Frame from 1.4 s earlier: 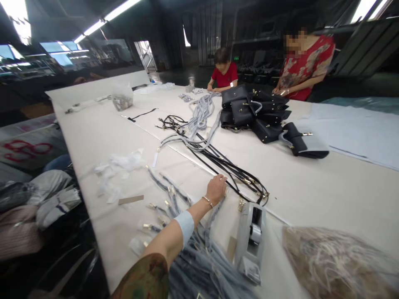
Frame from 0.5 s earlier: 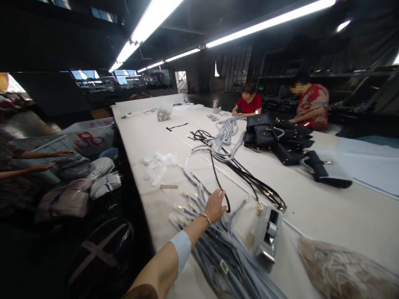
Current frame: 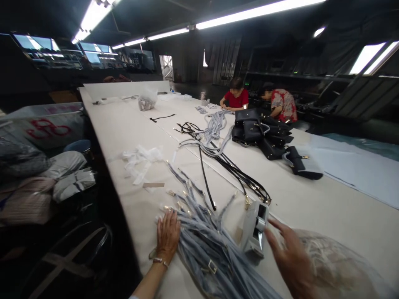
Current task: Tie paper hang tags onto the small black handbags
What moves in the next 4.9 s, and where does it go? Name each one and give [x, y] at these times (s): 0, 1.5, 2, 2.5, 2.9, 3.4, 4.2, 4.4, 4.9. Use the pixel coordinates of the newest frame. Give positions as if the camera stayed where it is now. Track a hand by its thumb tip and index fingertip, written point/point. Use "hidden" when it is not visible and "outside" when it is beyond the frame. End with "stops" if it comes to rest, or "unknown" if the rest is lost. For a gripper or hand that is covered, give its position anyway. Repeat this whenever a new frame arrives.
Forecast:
bunch of black straps with gold clasps: [229, 165] [219, 161] [228, 170] [238, 180] [247, 189] [236, 192] [228, 189] stops
grey plastic-sleeved strap: [211, 150] [211, 150] [211, 150] [211, 150] [211, 150] [211, 150] [204, 126] [204, 112] [198, 120]
left hand: [176, 223]/[176, 212] [175, 226]/[179, 214] [176, 225]/[180, 213] [175, 227]/[179, 215] [175, 226]/[178, 215] [174, 217]/[176, 204] [200, 114]/[198, 112] [200, 116]/[199, 109] [220, 154]/[223, 156]
right hand: [250, 220]/[254, 207] [230, 171]/[228, 170] unknown

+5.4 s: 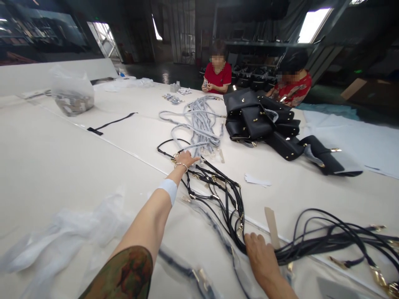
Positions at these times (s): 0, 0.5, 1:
left hand: [197, 157]/[189, 153] [194, 151]/[191, 143] [202, 146]/[197, 143]

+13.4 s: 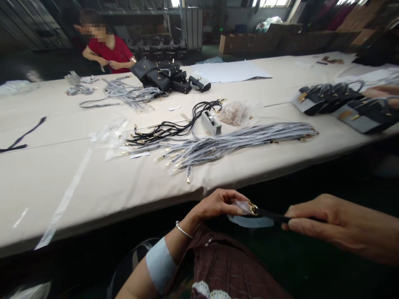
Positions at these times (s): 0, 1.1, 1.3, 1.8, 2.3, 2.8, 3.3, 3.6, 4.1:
black strap with gold ring and clasp: [274, 216] [288, 241] [283, 237] [274, 237] [264, 232] [261, 234] [258, 224] [253, 222] [256, 218]
single translucent plastic sleeve: [246, 213] [239, 213] [231, 220] [228, 223] [225, 219] [225, 221] [239, 226] [248, 219] [244, 219]
left hand: [247, 217]/[250, 204] [239, 216]/[237, 215] [230, 215]/[231, 223] [226, 215]/[234, 220] [223, 216]/[233, 216] [223, 217]/[234, 217] [241, 231]/[241, 225] [252, 227]/[250, 223] [248, 229]/[245, 221]
right hand: [289, 230]/[305, 241] [319, 253]/[307, 275] [308, 249]/[296, 273] [299, 248]/[290, 271] [281, 241]/[276, 265] [276, 244]/[273, 266] [262, 229]/[270, 237] [250, 228]/[253, 232] [259, 222]/[251, 217]

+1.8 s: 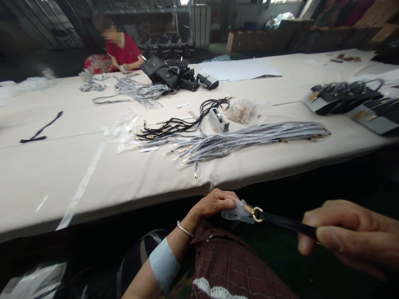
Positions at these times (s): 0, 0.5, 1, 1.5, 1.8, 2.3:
black strap with gold ring and clasp: [286, 223] [276, 219] [273, 221] [267, 215] [263, 213] [265, 210]
single translucent plastic sleeve: [237, 213] [235, 209] [235, 210] [249, 216] [257, 211] [253, 210]
left hand: [236, 205]/[242, 211] [234, 205]/[243, 207] [233, 205]/[243, 208] [251, 220]/[250, 215] [261, 217]/[259, 215] [257, 219]/[254, 213]
right hand: [312, 231]/[301, 255] [294, 225]/[287, 250] [289, 228]/[284, 250] [272, 219]/[279, 228] [260, 218]/[262, 223] [268, 213]/[259, 209]

